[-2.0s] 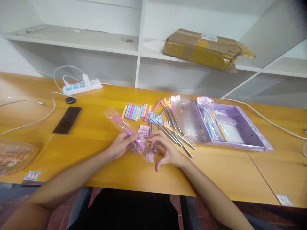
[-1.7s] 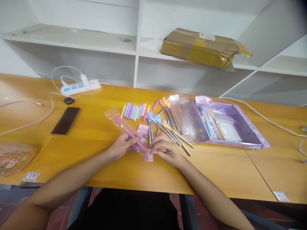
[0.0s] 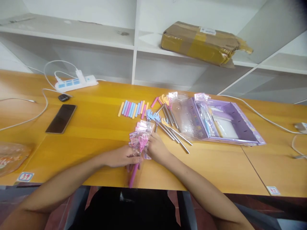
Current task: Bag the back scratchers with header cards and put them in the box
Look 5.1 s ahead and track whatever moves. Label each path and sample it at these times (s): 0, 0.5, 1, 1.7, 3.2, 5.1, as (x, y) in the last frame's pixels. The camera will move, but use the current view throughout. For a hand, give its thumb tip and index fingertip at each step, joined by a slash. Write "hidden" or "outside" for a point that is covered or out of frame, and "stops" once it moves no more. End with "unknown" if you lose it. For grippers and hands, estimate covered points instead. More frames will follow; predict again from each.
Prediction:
pink back scratcher in clear bag: (138, 161) (135, 159) (131, 162) (131, 173) (131, 176) (150, 160)
pink header card: hidden (145, 137) (144, 140) (145, 128) (141, 137) (146, 124)
left hand: (144, 161)/(140, 169) (140, 142)/(140, 145) (136, 134)/(139, 131) (142, 134)/(145, 135) (143, 139)/(143, 133) (128, 128)/(135, 129)
right hand: (139, 145)/(135, 140) (143, 138)/(144, 139) (149, 141)/(143, 135) (150, 131)/(147, 134) (146, 142)/(142, 138) (152, 158)/(153, 160)

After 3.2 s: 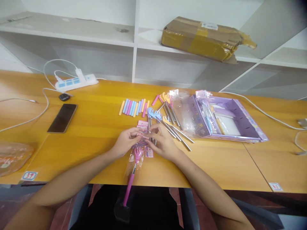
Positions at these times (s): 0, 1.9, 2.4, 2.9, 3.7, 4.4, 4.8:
pink back scratcher in clear bag: (133, 174) (152, 157) (230, 118) (218, 119) stops
pink header card: (142, 135) (147, 122) (231, 93) hidden hidden hidden hidden
black smartphone: (62, 118) (62, 118) (62, 118) (62, 118) (63, 118) (66, 116) (75, 116)
left hand: (144, 137)/(145, 131) (129, 126)/(136, 127) (134, 130)/(137, 133) (100, 115)/(102, 115) (74, 118)/(59, 109) (75, 118)/(59, 109) (74, 114)/(69, 110)
right hand: (147, 140)/(143, 136) (154, 156)/(154, 158) (227, 105)/(227, 110) (223, 111)/(222, 111) (170, 124)/(166, 124) (168, 125)/(164, 125) (167, 125)/(163, 125)

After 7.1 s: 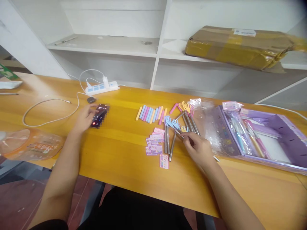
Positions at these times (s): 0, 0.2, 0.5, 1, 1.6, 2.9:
left hand: (95, 112)/(98, 106) (95, 113)/(97, 106) (95, 119)/(94, 108) (96, 122)/(96, 109) (93, 120)/(95, 111) (105, 119)/(96, 112)

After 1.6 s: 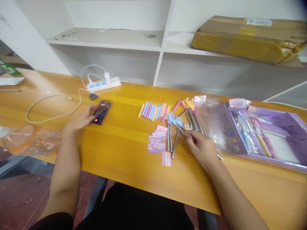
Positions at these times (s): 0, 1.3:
left hand: (95, 116)/(97, 107) (107, 116)/(98, 108)

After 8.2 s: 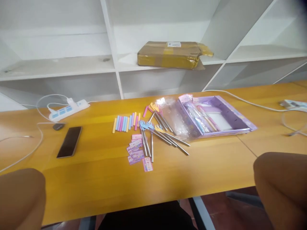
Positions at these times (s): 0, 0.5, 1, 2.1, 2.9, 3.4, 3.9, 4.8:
yellow handle grip: (115, 125) (115, 125) (115, 125) (116, 129) (126, 142) (126, 145) (124, 147) (127, 152)
yellow-claw telescopic back scratcher: hidden hidden hidden (186, 117) (149, 137) (149, 138) (149, 139) (148, 145)

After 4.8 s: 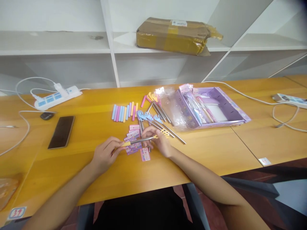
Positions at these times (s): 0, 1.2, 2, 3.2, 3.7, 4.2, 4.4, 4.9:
yellow handle grip: (123, 145) (130, 152) (129, 153) (81, 162) (90, 162) (113, 156) (141, 158) (124, 167)
yellow-claw telescopic back scratcher: (146, 139) (145, 148) (144, 153) (149, 152) (154, 150) (161, 145) (156, 150) (138, 164)
left hand: (123, 147)/(121, 147) (130, 154)/(129, 156) (125, 155)/(132, 150) (70, 166)/(84, 161) (77, 165)/(87, 157) (108, 158)/(112, 154) (135, 162)/(138, 156) (123, 171)/(124, 164)
right hand: (157, 128)/(144, 136) (151, 142)/(140, 149) (153, 150)/(153, 151) (226, 145)/(220, 135) (225, 141)/(221, 136) (205, 141)/(205, 133) (178, 149)/(171, 142) (154, 159)/(147, 158)

